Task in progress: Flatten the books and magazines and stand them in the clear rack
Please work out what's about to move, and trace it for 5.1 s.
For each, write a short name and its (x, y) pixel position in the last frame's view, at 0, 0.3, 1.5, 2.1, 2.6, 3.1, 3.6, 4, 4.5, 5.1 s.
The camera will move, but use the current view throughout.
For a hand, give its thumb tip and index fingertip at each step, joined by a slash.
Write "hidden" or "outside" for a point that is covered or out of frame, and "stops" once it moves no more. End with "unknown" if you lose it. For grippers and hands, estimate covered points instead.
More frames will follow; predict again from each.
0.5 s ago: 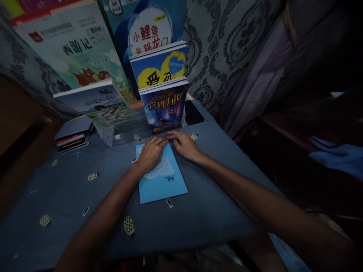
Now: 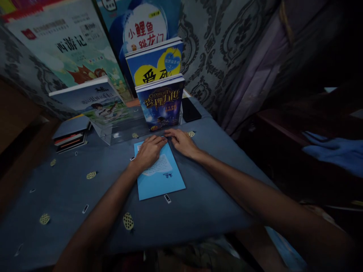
light blue paperback with a girl on the cover: (159, 167) (158, 167) (158, 166) (157, 166) (158, 166) (157, 161) (155, 155) stops
left hand: (159, 146)/(168, 141) (160, 147)/(170, 143) (159, 151)/(171, 149) (164, 157)/(175, 158) (181, 188)/(180, 166) (180, 183)/(178, 161) (178, 175)/(176, 156) (176, 176)/(179, 167) (170, 184)/(179, 177) (144, 196)/(153, 187)
right hand: (172, 138)/(162, 133) (173, 139)/(162, 133) (171, 140)/(159, 137) (171, 140)/(158, 138) (170, 140)/(158, 138) (170, 140)/(159, 138) (169, 140)/(159, 137) (167, 142)/(159, 138) stops

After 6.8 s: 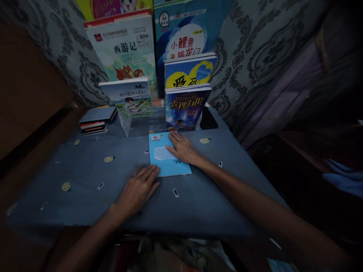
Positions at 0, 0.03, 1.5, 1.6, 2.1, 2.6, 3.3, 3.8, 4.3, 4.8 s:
light blue paperback with a girl on the cover: (168, 153) (169, 153) (175, 199) (176, 200) (170, 182) (172, 152) (173, 156) stops
left hand: (157, 181)/(160, 169) (158, 179)/(160, 166) (164, 179)/(166, 166) (164, 180)/(166, 167) (156, 157)/(161, 166) (155, 156)/(154, 147) (155, 145)/(158, 139) (155, 145)/(157, 139) (159, 145)/(162, 138) (180, 153)/(184, 143)
right hand: (165, 146)/(166, 135) (165, 146)/(166, 135) (198, 235)/(176, 204) (197, 227)/(176, 206) (188, 184)/(177, 173) (179, 145)/(179, 139) (160, 151)/(152, 138) (169, 144)/(167, 136) (181, 136)/(175, 130) (182, 133)/(176, 128)

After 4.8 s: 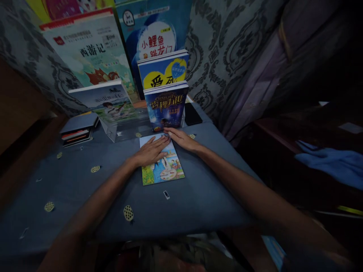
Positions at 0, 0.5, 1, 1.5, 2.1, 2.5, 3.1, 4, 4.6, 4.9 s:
light blue paperback with a girl on the cover: (161, 158) (160, 158) (160, 158) (160, 158) (161, 157) (160, 157) (148, 167) (144, 164) stops
left hand: (167, 153)/(171, 142) (178, 175)/(188, 167) (176, 174)/(182, 160) (154, 165)/(152, 147) (155, 183)/(162, 169) (155, 184)/(162, 168) (150, 168)/(147, 159) (165, 168)/(161, 163) (164, 166)/(161, 163) (165, 169)/(162, 162)
right hand: (167, 133)/(161, 128) (166, 135)/(160, 132) (166, 137)/(160, 134) (166, 138)/(159, 135) (154, 154)/(149, 149) (154, 154)/(151, 145) (166, 143)/(163, 142) (167, 142)/(162, 146) (166, 144)/(163, 150) (162, 158)/(161, 163)

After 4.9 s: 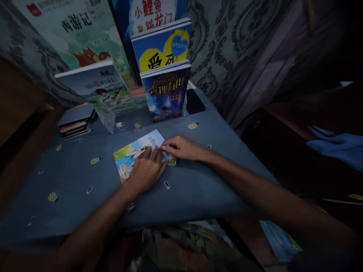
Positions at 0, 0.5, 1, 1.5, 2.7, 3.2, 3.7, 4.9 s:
light blue paperback with a girl on the cover: (143, 155) (142, 159) (153, 148) (154, 146) (153, 145) (153, 145) (154, 147) (152, 153)
left hand: (166, 160)/(162, 153) (144, 148)/(140, 141) (143, 139)/(137, 139) (143, 137)/(140, 133) (165, 164)/(166, 156) (166, 165)/(166, 157) (153, 146)/(152, 135) (134, 131)/(134, 129)
right hand: (162, 148)/(161, 153) (166, 153)/(155, 144) (164, 139)/(159, 131) (163, 134)/(159, 127) (171, 145)/(161, 142) (166, 162)/(161, 149) (160, 152)/(158, 131) (151, 148)/(155, 134)

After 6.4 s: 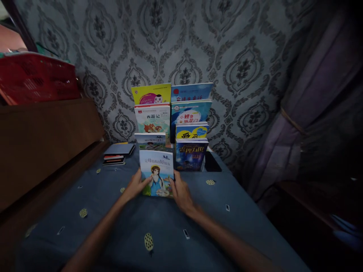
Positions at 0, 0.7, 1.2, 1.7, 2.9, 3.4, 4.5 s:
light blue paperback with a girl on the cover: (157, 174) (152, 140) stops
left hand: (152, 176)/(149, 167) (145, 141)/(141, 134) (142, 144)/(141, 141) (141, 141)/(141, 140) (142, 140)/(141, 138) (141, 142)/(141, 139) (132, 156)/(127, 149)
right hand: (171, 178)/(167, 171) (165, 140)/(164, 140) (165, 146)/(163, 143) (165, 144)/(164, 143) (165, 147)/(164, 142) (165, 149)/(163, 143) (161, 189)/(155, 183)

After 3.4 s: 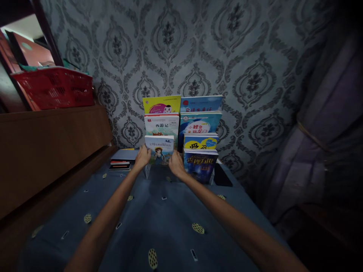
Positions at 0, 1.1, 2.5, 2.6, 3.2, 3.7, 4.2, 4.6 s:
thin gray-blue notebook: (125, 155) (125, 154) (126, 153) (125, 154) (121, 160) (121, 177) (131, 195) (168, 204)
left hand: (148, 149)/(148, 147) (138, 163)/(133, 155) (134, 160)/(134, 159) unknown
right hand: (172, 158)/(170, 152) (166, 200)/(160, 194) (167, 201)/(161, 199) (167, 201)/(161, 199) (167, 201)/(160, 199) (166, 202)/(160, 200) (166, 199)/(160, 196) (168, 197)/(161, 195)

